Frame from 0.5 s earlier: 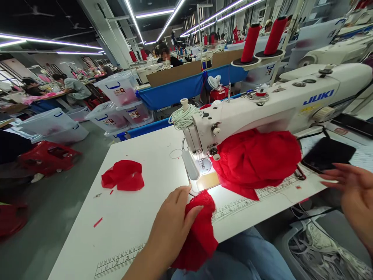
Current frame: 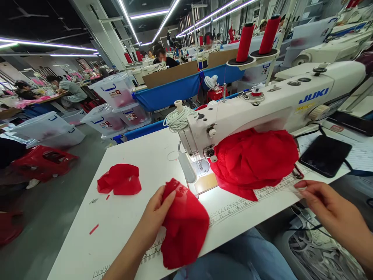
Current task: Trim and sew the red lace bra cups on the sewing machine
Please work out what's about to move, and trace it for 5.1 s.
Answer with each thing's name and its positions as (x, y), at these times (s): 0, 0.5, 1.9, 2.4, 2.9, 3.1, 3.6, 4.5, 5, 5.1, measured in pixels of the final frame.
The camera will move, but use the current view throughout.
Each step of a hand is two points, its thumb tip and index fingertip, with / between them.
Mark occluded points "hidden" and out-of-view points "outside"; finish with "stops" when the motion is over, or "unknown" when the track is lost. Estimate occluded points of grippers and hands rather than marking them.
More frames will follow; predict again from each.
red lace bra cup: (184, 224) (202, 233) (202, 237) (203, 241) (207, 232) (206, 233) (196, 238) stops
thin metal needle: (293, 191) hidden (205, 197) (203, 202) hidden hidden hidden hidden hidden hidden
left hand: (177, 189)/(176, 194) (195, 204)/(196, 200) (197, 211)/(201, 209) (205, 211)/(205, 218) (192, 202)/(189, 200) (197, 204)/(195, 205) (199, 206)/(198, 206) (198, 204)/(198, 206) stops
right hand: (298, 188)/(303, 195) (224, 207)/(218, 195) (213, 197)/(209, 202) (210, 201)/(206, 198) (224, 201)/(221, 199) (227, 201)/(219, 197) (219, 216)/(199, 202) stops

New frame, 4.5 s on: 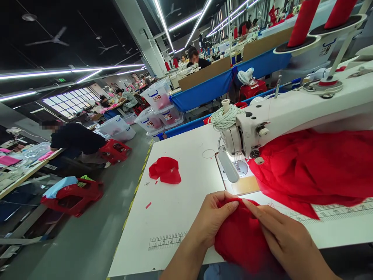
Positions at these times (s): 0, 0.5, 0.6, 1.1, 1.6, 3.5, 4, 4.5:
red lace bra cup: (242, 236) (241, 237) (241, 237) (244, 237) (244, 230) (262, 244) (276, 251) (247, 244)
left hand: (246, 203)/(242, 205) (242, 201)/(240, 204) (243, 201)/(240, 204) (244, 202)/(241, 204) (243, 193)/(243, 195) (248, 235)/(257, 232) (268, 245)/(278, 251) (261, 223)/(249, 210)
right hand: (265, 220)/(241, 202) (264, 220)/(243, 199) (263, 219)/(243, 200) (263, 216)/(247, 197) (265, 208)/(246, 191) (364, 242)/(359, 265) unknown

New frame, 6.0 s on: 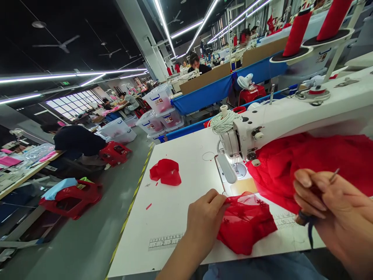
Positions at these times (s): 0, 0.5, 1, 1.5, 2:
red lace bra cup: (246, 222) (222, 204) (220, 209) (229, 227) (235, 231)
left hand: (222, 200)/(225, 207) (193, 191)/(197, 198) (236, 208)/(243, 195) (233, 207)/(244, 213) (232, 210)/(240, 207)

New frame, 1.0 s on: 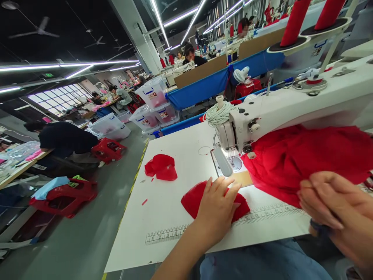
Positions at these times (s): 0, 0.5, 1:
red lace bra cup: (216, 202) (224, 219) (231, 223)
left hand: (231, 200)/(238, 188) (229, 200)/(240, 205) (227, 202)/(235, 200)

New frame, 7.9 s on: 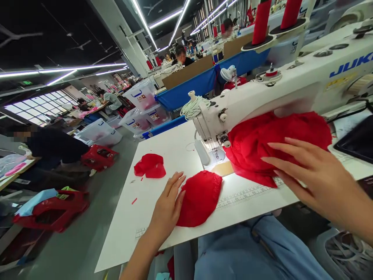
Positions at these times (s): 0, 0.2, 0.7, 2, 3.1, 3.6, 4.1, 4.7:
red lace bra cup: (198, 198) (203, 199) (195, 203) (223, 203) (229, 199) (228, 191) (213, 204) (220, 197)
pile of red fabric pieces: (275, 143) (273, 141) (270, 126) (272, 133) stops
left hand: (182, 192)/(188, 176) (202, 200)/(206, 183) (194, 187)/(187, 178) (217, 183)/(214, 184) (216, 184)/(223, 185) (203, 178)/(205, 178) unknown

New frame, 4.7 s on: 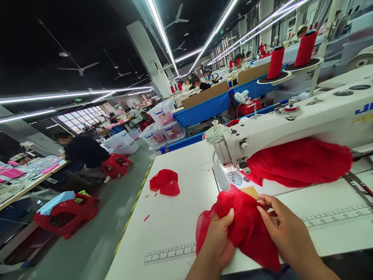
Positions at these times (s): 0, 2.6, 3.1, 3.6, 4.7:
red lace bra cup: (240, 227) hidden hidden (278, 211) (278, 211)
pile of red fabric pieces: (297, 162) (297, 162) (297, 162) (302, 157) (279, 153)
right hand: (261, 207)/(257, 200) (317, 188)/(313, 176) outside/(352, 192) (323, 179)/(318, 162) outside

